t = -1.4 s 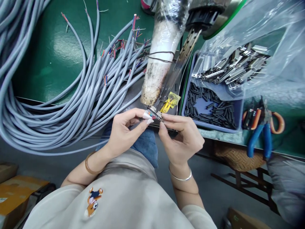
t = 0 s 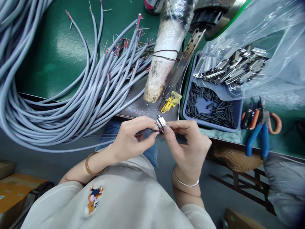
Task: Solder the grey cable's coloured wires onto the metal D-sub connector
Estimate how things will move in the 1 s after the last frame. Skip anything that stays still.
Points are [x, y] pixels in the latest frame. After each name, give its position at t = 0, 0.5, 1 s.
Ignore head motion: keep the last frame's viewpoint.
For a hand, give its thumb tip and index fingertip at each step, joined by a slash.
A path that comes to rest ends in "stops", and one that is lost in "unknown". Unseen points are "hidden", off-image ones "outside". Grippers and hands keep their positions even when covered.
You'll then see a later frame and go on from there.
grey cable with coloured wires: [143, 133] [142, 134] [140, 142]
metal D-sub connector: [161, 123] [167, 134] [161, 144]
left hand: [155, 132]/[156, 131] [156, 139]/[157, 136] [148, 145]/[152, 147]
right hand: [164, 127]/[166, 128] [165, 137]/[168, 142] [165, 147]/[165, 141]

